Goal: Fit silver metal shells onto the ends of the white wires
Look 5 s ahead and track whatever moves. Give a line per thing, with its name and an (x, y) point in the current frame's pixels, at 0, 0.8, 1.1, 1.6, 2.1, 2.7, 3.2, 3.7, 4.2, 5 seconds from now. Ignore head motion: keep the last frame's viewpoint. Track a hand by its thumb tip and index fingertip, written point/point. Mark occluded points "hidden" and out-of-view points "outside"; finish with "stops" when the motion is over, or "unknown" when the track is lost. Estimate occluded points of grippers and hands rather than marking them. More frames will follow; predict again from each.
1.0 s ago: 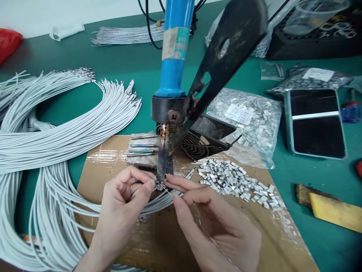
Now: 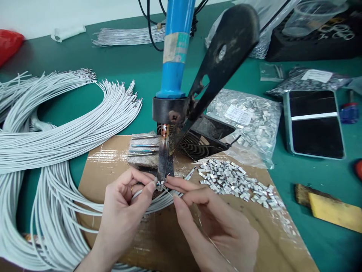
white wire with metal end: (137, 194) (143, 248) (140, 268) hidden hidden hidden hidden hidden hidden hidden
white wire with metal end: hidden hidden hidden hidden (126, 211) (149, 267) (140, 259) (141, 246) (142, 247) (145, 254)
thin solder wire: (208, 238) outside outside outside outside outside outside (223, 264) (211, 269) outside
left hand: (154, 180)/(152, 189) (165, 232)/(163, 243) (165, 246)/(164, 258) outside (111, 217)/(118, 219) (169, 268)/outside (167, 250)/(161, 264) (164, 234)/(160, 247) (165, 238)/(157, 254) (171, 253)/(159, 266)
right hand: (174, 197)/(176, 210) outside/(276, 201) (308, 237)/(237, 205) (300, 239)/(227, 215) (282, 232)/(223, 217) (228, 233)/(209, 240) (166, 243)/(166, 254) (187, 230)/(184, 234) (167, 237)/(161, 242) (172, 255)/(164, 268)

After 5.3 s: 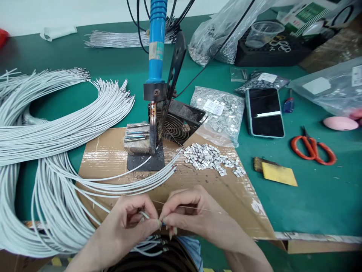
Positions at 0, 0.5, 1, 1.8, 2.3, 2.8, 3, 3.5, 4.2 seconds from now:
white wire with metal end: (144, 215) (141, 201) (144, 204) (140, 193) (144, 198) (137, 194) (137, 194) (141, 189) (145, 194)
thin solder wire: (189, 208) (193, 210) (194, 213) (189, 210) (208, 201) (223, 194) (224, 192) (205, 198) (188, 205)
small silver metal shell: hidden hidden hidden hidden hidden (187, 160) (189, 165) (172, 183) (160, 186)
left hand: (164, 218)/(154, 229) (158, 193)/(155, 209) (157, 194)/(158, 209) (159, 183)/(153, 192) (166, 191)/(158, 196) (158, 182)/(154, 183) (157, 182)/(153, 186) (161, 180)/(156, 185) (158, 180)/(155, 190)
right hand: (160, 223)/(161, 227) (161, 202)/(155, 196) (161, 197)/(156, 204) (161, 192)/(153, 191) (161, 186)/(163, 203) (194, 161)/(190, 162) (193, 162)/(193, 167) (172, 181)/(169, 182) (162, 184)/(153, 187)

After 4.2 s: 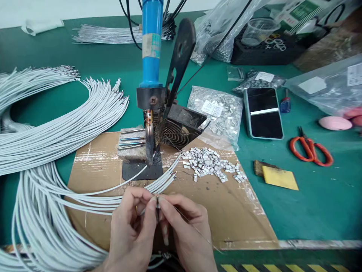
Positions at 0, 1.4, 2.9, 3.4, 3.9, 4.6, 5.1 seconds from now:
white wire with metal end: (141, 212) (140, 208) (131, 185) (130, 182) stops
thin solder wire: (189, 222) (202, 216) (193, 208) (196, 209) (196, 209) (190, 200) (190, 200)
small silver metal shell: (158, 201) (160, 196) (152, 171) (149, 171) (152, 170) stops
left hand: (156, 194)/(153, 205) (155, 195)/(152, 203) (146, 173)/(144, 178) (147, 170)/(143, 175) (148, 170)/(143, 176) (144, 168)/(145, 174) (142, 167)/(143, 173)
right hand: (160, 199)/(151, 202) (164, 191)/(158, 190) (166, 181)/(167, 193) unknown

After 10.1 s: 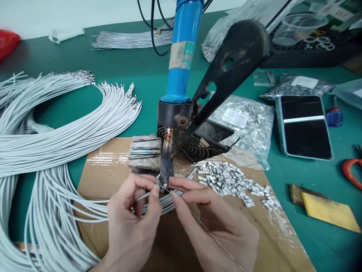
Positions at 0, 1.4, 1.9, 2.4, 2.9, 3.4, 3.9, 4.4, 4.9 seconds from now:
white wire with metal end: (142, 197) (141, 198) (142, 198) (142, 198) (142, 198) (142, 198) (141, 213) (147, 257) (147, 257)
white wire with metal end: hidden hidden hidden hidden hidden hidden (152, 185) (152, 185) (141, 201)
thin solder wire: (208, 230) (209, 233) (209, 230) (208, 231) (208, 233) (208, 237) (227, 255) (254, 267) outside
small silver metal shell: (165, 186) (164, 186) (165, 186) (164, 186) (165, 186) (163, 186) (166, 200) (182, 255) (182, 255)
left hand: (156, 185)/(156, 194) (156, 187)/(157, 195) (155, 186)/(158, 196) (154, 186)/(158, 195) (154, 186)/(158, 195) (155, 187)/(157, 196) (157, 200)/(158, 213) (132, 237)/(145, 234) (113, 212)/(114, 211)
right hand: (175, 195)/(176, 205) (173, 194)/(174, 205) (173, 193)/(175, 204) (173, 194)/(174, 202) (173, 193)/(172, 202) (172, 194)/(171, 202) (283, 201)/(241, 200) (307, 221)/(248, 208) (302, 222)/(246, 211)

